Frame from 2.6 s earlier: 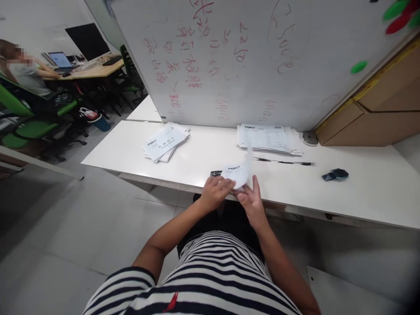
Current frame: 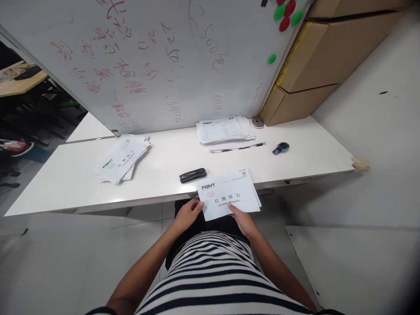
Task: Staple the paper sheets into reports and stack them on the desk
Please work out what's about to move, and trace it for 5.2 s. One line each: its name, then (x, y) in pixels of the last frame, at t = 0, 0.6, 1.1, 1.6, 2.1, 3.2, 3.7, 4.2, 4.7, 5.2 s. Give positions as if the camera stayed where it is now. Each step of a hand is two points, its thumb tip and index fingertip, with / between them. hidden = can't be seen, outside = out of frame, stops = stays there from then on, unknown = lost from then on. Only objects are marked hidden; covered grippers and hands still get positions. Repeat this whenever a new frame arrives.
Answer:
testing report cover sheet: (228, 194) (208, 183) (201, 180) (200, 182) (237, 185) (214, 195) (213, 196) (214, 201) stops
left hand: (204, 202)/(205, 205) (189, 186)/(193, 182) (191, 187)/(191, 180) (194, 187)/(194, 183) (198, 179)/(193, 169) (198, 180)/(195, 172) (208, 162)/(206, 159) (217, 166)/(212, 162) (216, 166)/(209, 162) (184, 157)/(187, 159)
right hand: (229, 203)/(228, 197) (235, 186)/(232, 180) (218, 180)/(217, 177) (222, 185)/(219, 183) (251, 195)/(252, 191) (233, 198)/(232, 194) (230, 201)/(229, 196) (232, 206)/(231, 203) (228, 210)/(227, 207) (228, 209)/(227, 205)

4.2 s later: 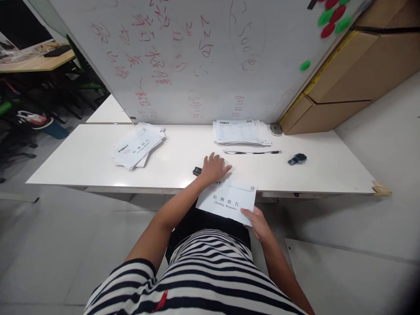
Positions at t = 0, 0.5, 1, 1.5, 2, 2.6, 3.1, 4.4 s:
black stapler: (201, 172) (201, 173) (206, 174) (206, 174) (206, 174) (208, 175) stops
testing report cover sheet: (226, 200) (227, 201) (224, 200) (226, 199) (225, 200) (234, 197) (245, 196) (242, 168)
left hand: (231, 166)/(224, 162) (229, 166)/(222, 161) (198, 152)/(200, 155) (195, 153)/(199, 159) (196, 154)/(199, 160) (208, 165)/(208, 164) (204, 164)/(208, 167) (216, 178)/(214, 172)
right hand: (241, 208)/(239, 205) (236, 211)/(234, 208) (236, 210)/(235, 206) (239, 207)/(238, 203) (240, 209)/(238, 204) (250, 202)/(248, 198) (262, 203)/(260, 201) (256, 178)/(258, 174)

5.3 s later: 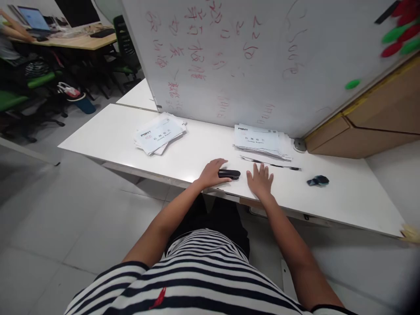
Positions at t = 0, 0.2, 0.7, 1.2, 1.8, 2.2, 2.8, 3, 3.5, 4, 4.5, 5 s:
testing report cover sheet: (159, 134) (159, 134) (162, 130) (161, 131) (163, 131) (164, 130) (164, 131) (164, 131) (164, 132) (165, 132) (238, 188) (265, 203)
left hand: (231, 178)/(228, 163) (210, 150)/(205, 139) (170, 141)/(166, 133) (169, 139)/(169, 134) (171, 139)/(171, 138) (170, 139)/(171, 138) (174, 141)/(171, 137) (173, 140)/(171, 137) (172, 140)/(171, 138) (172, 136)/(174, 137) (227, 199)/(235, 193) (175, 141)/(175, 141)

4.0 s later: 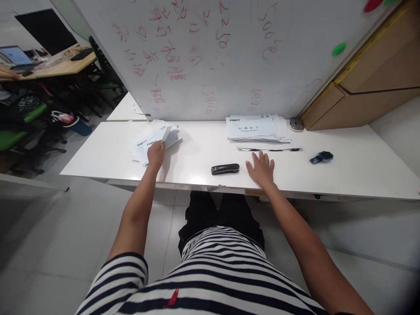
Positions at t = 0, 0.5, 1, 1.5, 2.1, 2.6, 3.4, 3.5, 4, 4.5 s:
testing report cover sheet: (156, 139) (238, 181) (269, 191) (272, 192) (263, 195) (250, 217) hidden hidden hidden hidden
printed sheet with table: hidden (157, 143) (155, 141) (154, 140) (169, 132) (241, 189) (240, 190) (238, 183) (233, 174) (251, 184)
left hand: (165, 142)/(167, 142) (229, 194)/(236, 186) (169, 146)/(169, 145) (161, 140)/(160, 143) (169, 138)/(169, 144) (241, 212)/(239, 208) (214, 186)/(213, 179) (211, 182)/(211, 177) (217, 179)/(217, 174) (225, 181)/(225, 176)
right hand: (248, 161)/(254, 153) (250, 187)/(246, 181) (278, 206)/(280, 201) (279, 205)/(281, 199) (272, 207)/(273, 203) (262, 202)/(246, 197) (255, 199)/(250, 193) (255, 192)/(250, 186) (241, 181)/(239, 177) (257, 192)/(257, 188)

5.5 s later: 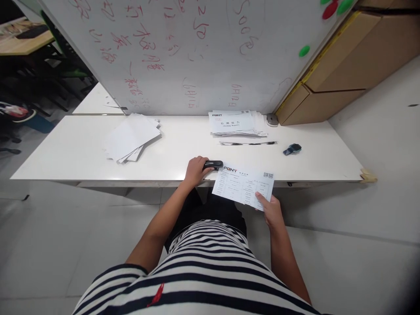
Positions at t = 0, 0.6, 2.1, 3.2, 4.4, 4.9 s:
black stapler: (211, 164) (207, 166) (205, 166) (194, 160) stops
printed sheet with table: (243, 186) (228, 185) (221, 186) (238, 183) (238, 147) (234, 122)
left hand: (213, 168)/(210, 161) (206, 170)/(203, 163) (213, 155)/(209, 150) (195, 164)/(191, 160) stops
right hand: (256, 192)/(256, 191) (241, 188)/(239, 187) (234, 188)/(233, 186) (254, 187)/(252, 182) (251, 145)/(250, 143) (246, 123)/(261, 110)

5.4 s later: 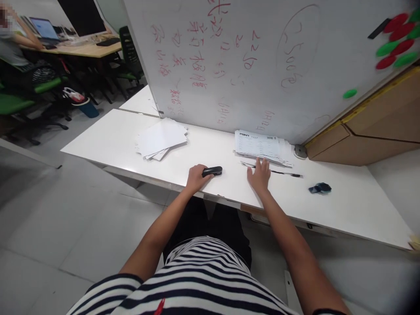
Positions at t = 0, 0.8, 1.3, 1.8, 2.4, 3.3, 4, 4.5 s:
left hand: (213, 175)/(210, 171) (171, 146)/(168, 142) (160, 144)/(163, 148) (162, 145)/(162, 151) (162, 145)/(162, 150) (162, 145)/(162, 150) (162, 145)/(162, 150) (165, 144)/(165, 148)

